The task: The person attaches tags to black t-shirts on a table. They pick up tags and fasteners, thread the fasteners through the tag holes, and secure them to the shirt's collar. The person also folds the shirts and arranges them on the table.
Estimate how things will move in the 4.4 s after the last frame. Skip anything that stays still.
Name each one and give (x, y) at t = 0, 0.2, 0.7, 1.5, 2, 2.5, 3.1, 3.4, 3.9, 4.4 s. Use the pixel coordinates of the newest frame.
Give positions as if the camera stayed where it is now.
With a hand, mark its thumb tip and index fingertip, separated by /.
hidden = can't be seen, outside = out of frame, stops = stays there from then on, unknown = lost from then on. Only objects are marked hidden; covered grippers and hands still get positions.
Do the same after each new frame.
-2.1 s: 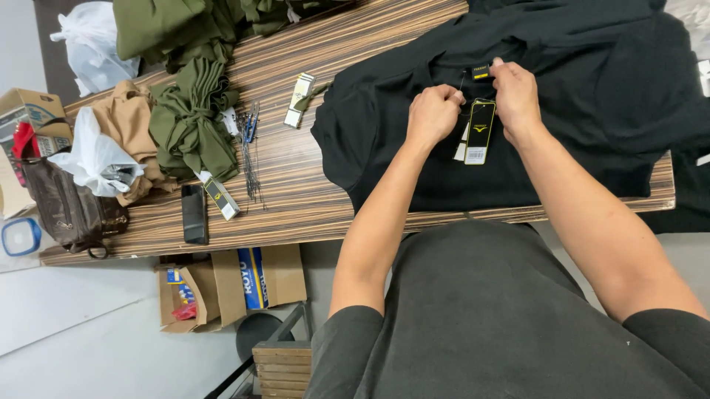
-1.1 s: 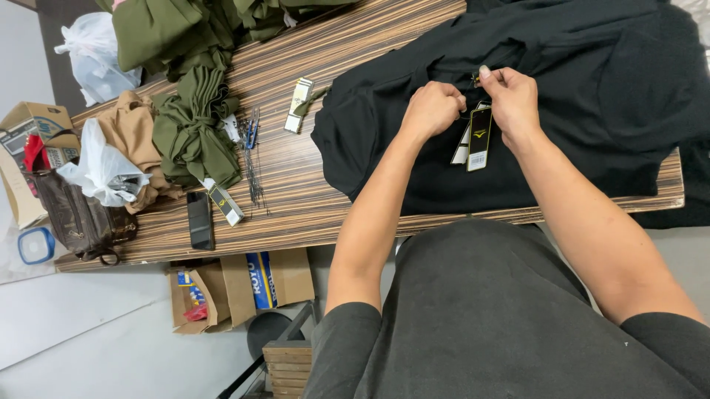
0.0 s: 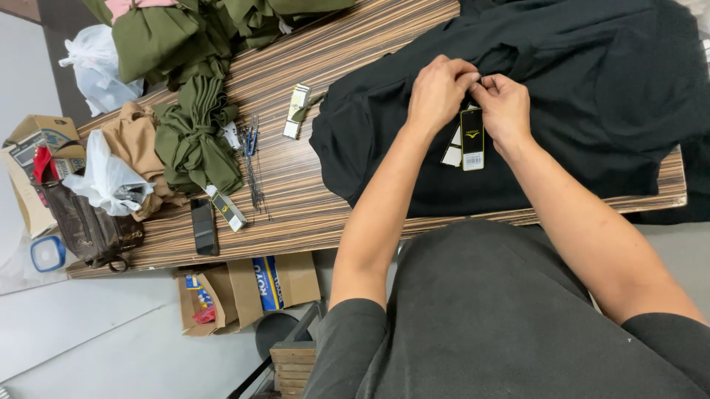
black t-shirt: (508, 133) (507, 131) (505, 135) (500, 124) (500, 126) (495, 128) (495, 133) (495, 137) (495, 139) (499, 149)
black and white hang tags on a fastener: (469, 140) (468, 141) (469, 149) (469, 144) (465, 148) (461, 152) (464, 153) stops
left hand: (472, 74)/(476, 73) (476, 73)/(478, 69) (485, 79)/(490, 75) (487, 74)/(490, 72) (488, 80)/(487, 81) (481, 84)/(483, 89) (484, 93)/(482, 97) (486, 101)/(482, 102) (454, 93)/(449, 81) (386, 193)/(351, 187)
right hand: (470, 82)/(479, 98) (471, 85)/(477, 100) (482, 88)/(489, 107) (497, 83)/(485, 91) (490, 85)/(489, 85) (483, 96)/(482, 89) (487, 93)/(496, 79) (486, 97)/(495, 88) (512, 113)/(524, 90) (610, 170)/(676, 155)

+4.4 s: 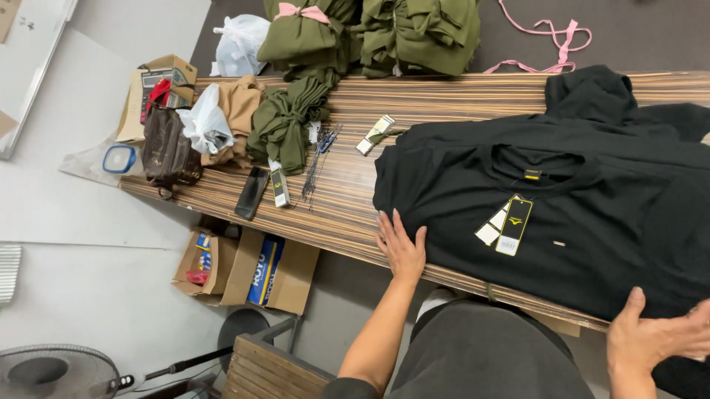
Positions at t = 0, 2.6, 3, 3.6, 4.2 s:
black t-shirt: (538, 233) outside outside outside outside
black t-shirt: hidden (579, 218) (579, 218) (579, 218) (575, 194)
left hand: (423, 228)/(396, 210) outside (679, 387)/(664, 366) outside (478, 384)/(476, 398)

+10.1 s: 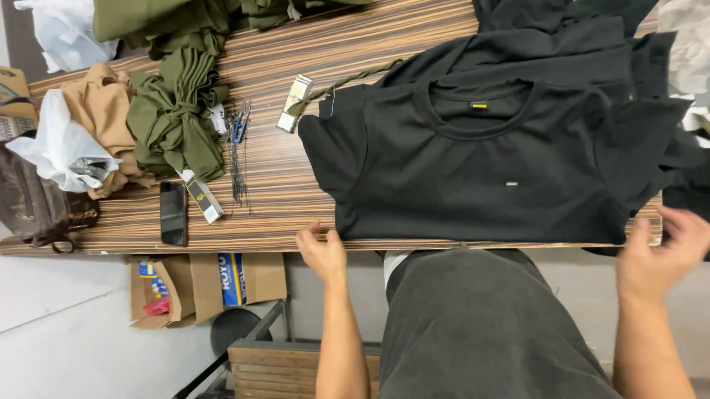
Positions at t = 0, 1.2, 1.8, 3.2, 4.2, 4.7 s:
black t-shirt: (479, 166) (478, 168) (480, 169) (465, 163) stops
bundle of white and yellow tags: (294, 103) (294, 103) (294, 103) (294, 103) (316, 206) (328, 215)
left hand: (329, 234)/(322, 225) (366, 169)/(343, 155) (366, 168)/(344, 155) (287, 147)/(279, 141) (289, 225)/(291, 209) (281, 250)/(292, 225)
right hand: (641, 216)/(654, 205) (489, 121)/(498, 112) (480, 104)/(491, 115) (464, 177)/(470, 173) (296, 213)/(301, 173) (324, 217)/(328, 187)

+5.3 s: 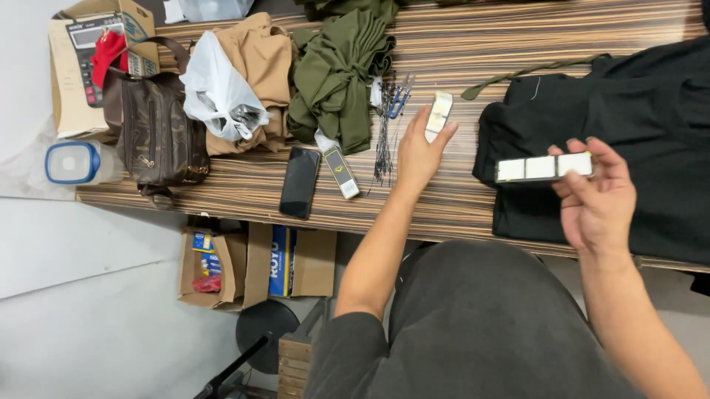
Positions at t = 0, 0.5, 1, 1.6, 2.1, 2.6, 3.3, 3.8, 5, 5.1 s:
loose white tags with black borders: (544, 167) (465, 192) (459, 181) (456, 179) (449, 186) (458, 177) (458, 177) (456, 178) (446, 149) (447, 151)
left hand: (454, 124)/(428, 106) (444, 177)/(441, 164) (454, 175)/(446, 167) (442, 165)/(440, 160) (450, 165)/(441, 170) (444, 166)/(439, 166) (427, 173)/(422, 175) (433, 164)/(437, 156) (444, 154)/(441, 155) (444, 154)/(441, 156)
right hand: (567, 173)/(592, 146) (482, 209)/(490, 182) (474, 187)/(478, 184) (469, 183)/(473, 174) (464, 192)/(469, 183) (472, 185)/(477, 180) (471, 182)/(481, 173) (463, 187)/(472, 176) (466, 164)/(464, 170) (468, 167)/(468, 164)

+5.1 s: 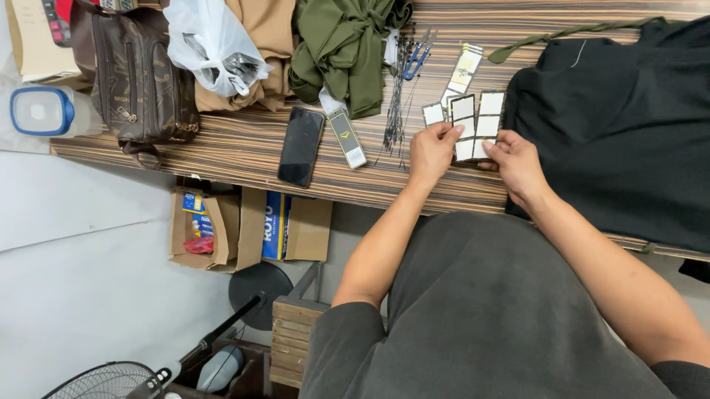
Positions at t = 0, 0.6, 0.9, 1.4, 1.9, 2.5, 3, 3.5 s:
bundle of black and yellow tags: (347, 139) (347, 139) (343, 135) (443, 152) (449, 170) (456, 166) (490, 146) (433, 161)
single black and yellow tag: hidden hidden hidden hidden hidden (436, 196) (392, 190) (419, 167)
left hand: (459, 126)/(455, 128) (372, 128)/(355, 126) (367, 151)/(341, 153) (439, 198)/(417, 163) (442, 215)/(430, 182) (437, 226)/(424, 199) (394, 224)/(386, 196) (424, 195)/(407, 169)
right hand: (484, 142)/(484, 138) (499, 141)/(508, 148) (478, 149)/(489, 136) (429, 192)/(421, 146) (441, 195)/(435, 174) (445, 188)/(439, 167) (475, 174)/(466, 150) (432, 189)/(415, 166)

